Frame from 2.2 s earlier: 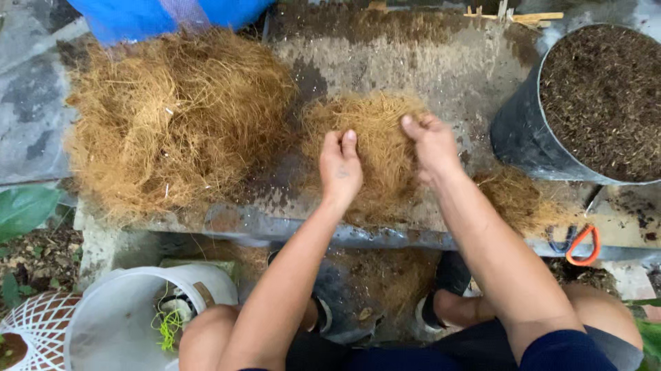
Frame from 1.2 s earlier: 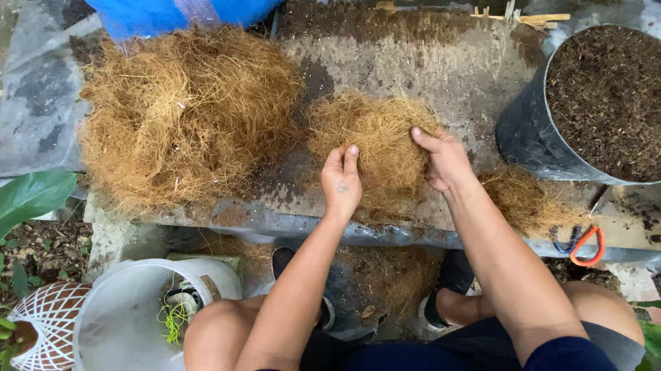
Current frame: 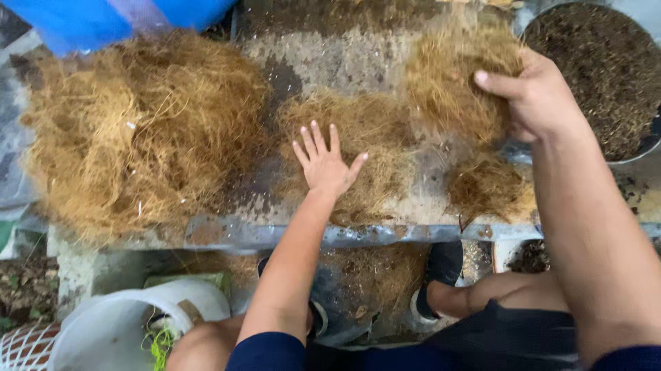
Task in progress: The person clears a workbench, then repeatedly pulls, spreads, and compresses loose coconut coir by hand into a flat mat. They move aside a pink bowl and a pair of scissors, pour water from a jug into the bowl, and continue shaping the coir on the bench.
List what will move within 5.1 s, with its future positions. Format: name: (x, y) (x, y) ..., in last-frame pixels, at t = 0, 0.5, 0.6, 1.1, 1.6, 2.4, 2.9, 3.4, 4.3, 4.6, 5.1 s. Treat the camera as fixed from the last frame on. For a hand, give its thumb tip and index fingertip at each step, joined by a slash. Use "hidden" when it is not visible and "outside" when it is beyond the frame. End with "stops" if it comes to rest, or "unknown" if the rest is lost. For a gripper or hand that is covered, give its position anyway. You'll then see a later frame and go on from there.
flat mat of golden coir: (463, 82) (457, 107) (450, 112) (354, 135) (361, 142) (361, 146) stops
left hand: (365, 154)/(329, 124) (393, 149)/(361, 116) (377, 129)/(345, 108) (284, 134)/(320, 149) (316, 165)/(309, 159) (334, 210)/(337, 205) (332, 213)/(340, 195) (334, 206)/(345, 198) (370, 207)/(374, 183) (374, 222)/(370, 184) (346, 176)/(331, 161)
right hand: (478, 76)/(480, 54) (474, 103)/(470, 86) (466, 110)/(461, 92) (376, 165)/(357, 153) (369, 219)/(339, 200) (373, 213)/(360, 200) (364, 207)/(359, 194) (346, 234)/(349, 221) (376, 262)/(366, 255) (391, 187)/(387, 183) (373, 165)/(379, 144)

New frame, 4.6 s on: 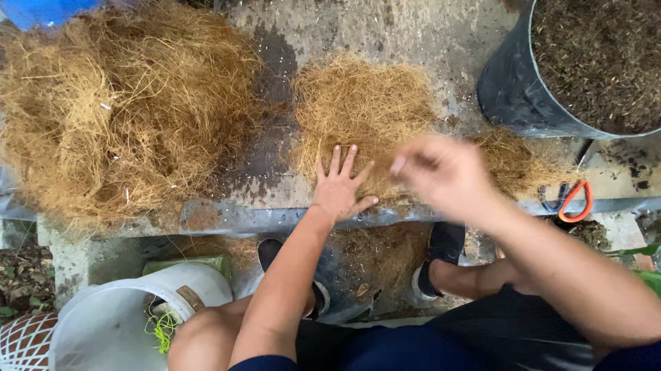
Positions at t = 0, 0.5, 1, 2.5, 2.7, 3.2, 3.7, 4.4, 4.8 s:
left hand: (378, 203)/(373, 163) (348, 154)/(332, 139) (355, 188)/(337, 139) (378, 179)/(371, 137) (381, 179)/(373, 134) (170, 51)/(134, 26) (196, 155)/(147, 91) (153, 131)/(157, 74) (166, 124)/(161, 76)
right hand: (399, 167)/(394, 162) (376, 142)/(383, 118) (353, 154)/(352, 127) (408, 199)/(386, 186) (409, 202)/(389, 183) (317, 96)/(319, 87) (170, 108)/(175, 87) (187, 113)/(191, 106) (209, 64)/(211, 68)

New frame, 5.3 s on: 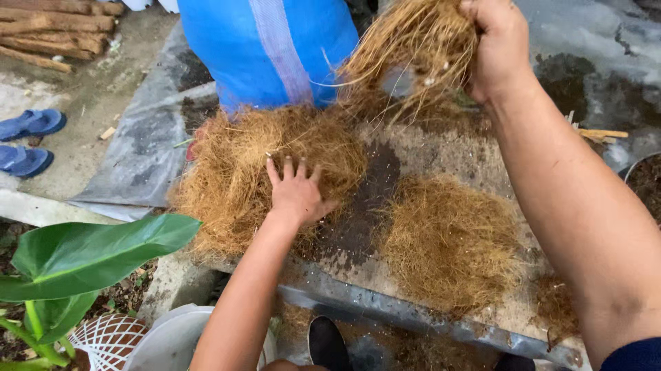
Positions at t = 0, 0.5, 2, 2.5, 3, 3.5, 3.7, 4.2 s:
handful of long golden coir fibres: (413, 46) (295, 134) (400, 93) (510, 122) (458, 153) (460, 196) (484, 219) (494, 243)
left hand: (337, 200)/(317, 161) (273, 114)/(280, 112) (201, 125)/(152, 108) (241, 136)/(168, 110) (436, 174)/(429, 168) (439, 224)/(435, 200) (464, 231)/(436, 211) (510, 283)/(470, 250)
right hand: (467, 13)/(461, 18) (334, 196)/(329, 183) (415, 89)/(418, 81) (560, 109)/(567, 90) (511, 142)/(500, 122) (492, 182)/(497, 164) (516, 201)/(517, 187) (515, 240)/(519, 224)

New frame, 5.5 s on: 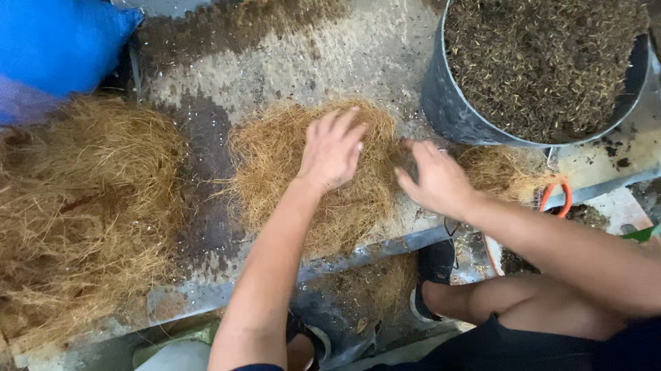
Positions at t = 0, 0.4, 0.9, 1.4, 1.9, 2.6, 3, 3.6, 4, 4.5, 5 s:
darker brown clump of coir: (498, 173) (498, 173) (498, 173) (500, 204) (330, 245) hidden hidden (327, 296) (315, 240) (282, 303) (249, 285)
left hand: (357, 147)/(365, 126) (371, 164)/(365, 131) (372, 155)/(354, 118) (350, 198)/(327, 165) (364, 206)/(340, 165) (212, 202)/(218, 200) unknown
right hand: (397, 170)/(409, 138) (374, 190)/(377, 188) (486, 188)/(482, 174) (495, 195)/(496, 165) (382, 196)/(372, 163) (480, 179)/(472, 185) unknown

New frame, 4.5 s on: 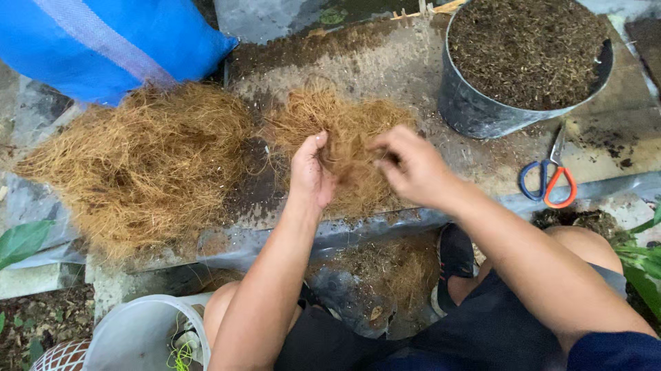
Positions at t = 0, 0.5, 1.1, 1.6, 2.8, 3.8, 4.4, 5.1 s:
darker brown clump of coir: (325, 132) (308, 124) (250, 88) (353, 138) (360, 140) (342, 136) (404, 116) (471, 77)
left hand: (322, 136)/(335, 135) (304, 131)/(313, 125) (284, 126)/(274, 111) (357, 180)/(360, 158) (323, 140)/(318, 126) (328, 150)/(330, 121) (254, 135)/(257, 122) (188, 123)/(209, 115)
right hand: (382, 162)/(379, 149) (392, 125)/(393, 128) (391, 235)/(390, 227) (380, 147)/(375, 131) (402, 129)/(403, 105) (399, 147)/(405, 127) (409, 103)/(409, 90) (476, 62)/(485, 46)

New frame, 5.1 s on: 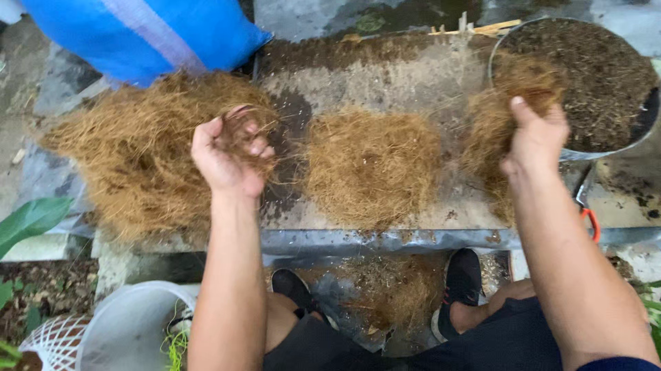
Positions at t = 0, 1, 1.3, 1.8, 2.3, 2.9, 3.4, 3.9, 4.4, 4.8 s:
darker brown clump of coir: (511, 111) (553, 103) (527, 119) (546, 119) (547, 109) (382, 141) (405, 136) (334, 96) (333, 146) hidden
left hand: (216, 122)/(238, 117) (257, 119)/(260, 115) (289, 118)/(283, 117) (339, 98)/(320, 108) (394, 162)/(372, 138) (385, 132)/(378, 122) (349, 112)/(364, 100) (330, 87)/(314, 78) (307, 140)/(311, 143) (324, 169)/(313, 163)
right hand: (519, 96)/(531, 81) (573, 90)/(576, 74) (550, 97)/(548, 78) (585, 94)/(580, 85) (581, 93)/(561, 89) (399, 129)/(396, 116) (431, 102)/(427, 95) (365, 86)/(359, 70) (359, 149)/(351, 132) (341, 221)/(332, 199)

